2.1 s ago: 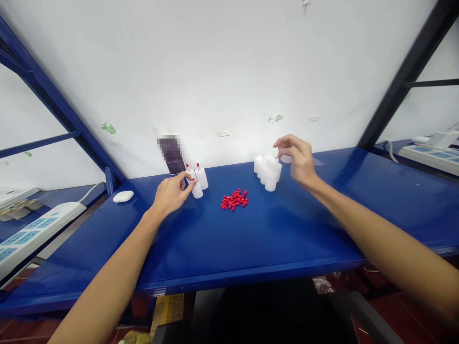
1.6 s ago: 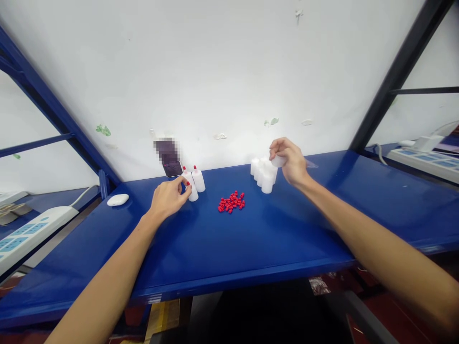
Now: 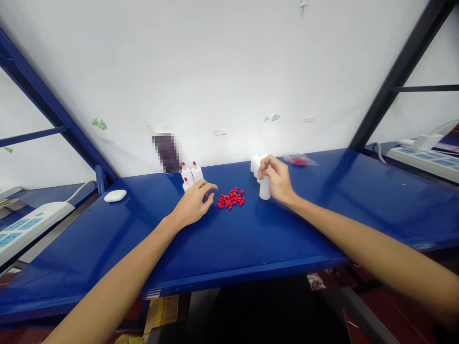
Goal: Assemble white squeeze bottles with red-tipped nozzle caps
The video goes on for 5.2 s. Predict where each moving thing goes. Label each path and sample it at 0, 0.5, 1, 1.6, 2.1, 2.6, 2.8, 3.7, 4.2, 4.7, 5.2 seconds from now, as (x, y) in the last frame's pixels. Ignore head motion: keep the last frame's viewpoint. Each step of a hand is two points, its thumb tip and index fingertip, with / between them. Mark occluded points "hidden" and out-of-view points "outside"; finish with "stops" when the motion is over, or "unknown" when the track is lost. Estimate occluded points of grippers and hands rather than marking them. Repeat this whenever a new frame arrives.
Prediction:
white squeeze bottle: (265, 187) (257, 192) (244, 191) (242, 195) (244, 199) (251, 192) (252, 194) (249, 192) (241, 199) stops
red-tipped nozzle cap: hidden hidden (232, 188) (233, 195) (233, 199) (177, 171) (182, 175) hidden hidden hidden hidden
left hand: (214, 195)/(220, 192) (221, 195)/(226, 196) (230, 191)/(232, 188) (235, 198)/(237, 196) (239, 203)/(241, 203) (180, 171)/(178, 170) (184, 176)/(183, 175) (219, 209)/(221, 209) (224, 193)/(228, 186) (235, 201)/(235, 199) (238, 206)/(239, 205)
right hand: (265, 171)/(263, 172) (248, 186)/(248, 193) (235, 195)/(232, 193) (232, 193)/(242, 206) (230, 198)/(245, 209) (235, 202)/(249, 199) (244, 194)/(248, 199) (237, 194)/(241, 196) (229, 204)/(232, 203) (233, 196)/(239, 207) (230, 201)/(236, 212)

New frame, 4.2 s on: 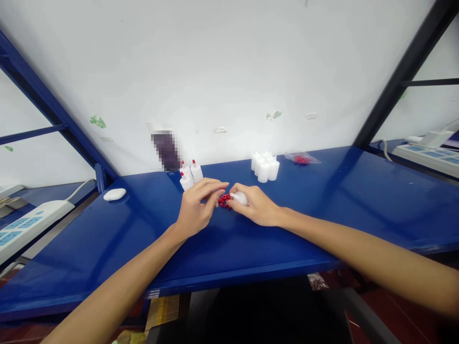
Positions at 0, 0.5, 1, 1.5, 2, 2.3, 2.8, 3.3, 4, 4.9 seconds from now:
white squeeze bottle: (240, 199) (241, 198) (243, 201) (174, 161) (186, 184) stops
red-tipped nozzle cap: hidden (231, 197) (231, 200) (163, 159) (181, 168) stops
left hand: (223, 192)/(227, 185) (234, 200)/(234, 198) (237, 205)/(238, 205) (172, 163)/(169, 160) (179, 170)/(179, 169) (177, 169)/(177, 173) (218, 200)/(218, 197) (225, 186)/(225, 190) (245, 182)/(243, 185) (240, 191)/(239, 190)
right hand: (228, 203)/(231, 202) (232, 196)/(238, 206) (229, 201)/(235, 212) (234, 194)/(233, 195) (234, 193)/(236, 197) (237, 189)/(237, 195) (239, 190)/(239, 195) (236, 189)/(240, 205) (239, 178)/(240, 201) (238, 188)/(239, 196)

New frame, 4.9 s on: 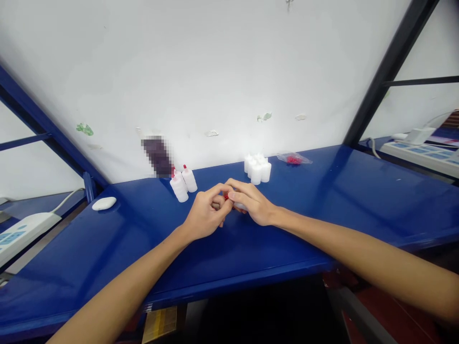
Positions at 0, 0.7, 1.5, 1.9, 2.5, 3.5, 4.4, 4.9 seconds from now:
white squeeze bottle: (239, 204) hidden hidden (189, 192) stops
white squeeze bottle: hidden hidden hidden hidden hidden hidden (256, 175) (248, 185)
left hand: (231, 196)/(230, 195) (211, 199)/(207, 201) (218, 205)/(218, 203) (225, 211)/(228, 212) (226, 216)/(232, 214) (194, 185)/(195, 182) (205, 202)/(208, 199) (209, 204)/(215, 200)
right hand: (228, 193)/(230, 200) (229, 196)/(228, 198) (224, 201)/(234, 217) (220, 213)/(232, 218) (220, 215)/(225, 219) (229, 188)/(231, 190) (257, 171)/(249, 169) (237, 188)/(236, 188)

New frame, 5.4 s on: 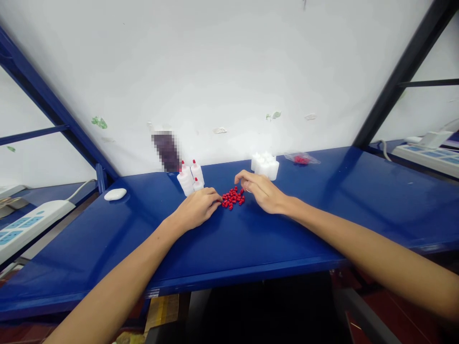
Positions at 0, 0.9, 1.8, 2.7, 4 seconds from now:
white squeeze bottle: (249, 186) (246, 198) (243, 202) (186, 180) (189, 180)
left hand: (219, 203)/(223, 204) (238, 200)/(238, 196) (237, 207)/(243, 206) (193, 174)/(193, 170) (194, 174)/(195, 166)
right hand: (244, 183)/(237, 187) (239, 187)/(246, 207) (234, 205)/(239, 209) (235, 190)/(233, 186) (259, 166)/(254, 159)

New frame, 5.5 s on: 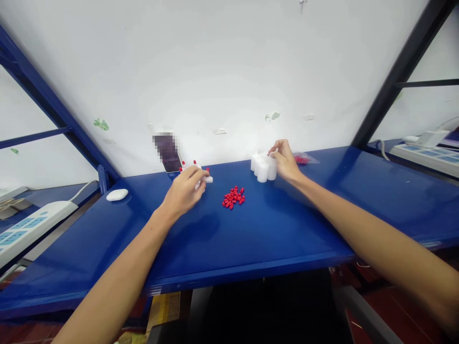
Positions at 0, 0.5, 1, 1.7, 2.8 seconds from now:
left hand: (205, 181)/(211, 178) (195, 177)/(202, 174) (199, 182)/(201, 178) (222, 175)/(223, 174) (199, 169)/(208, 173)

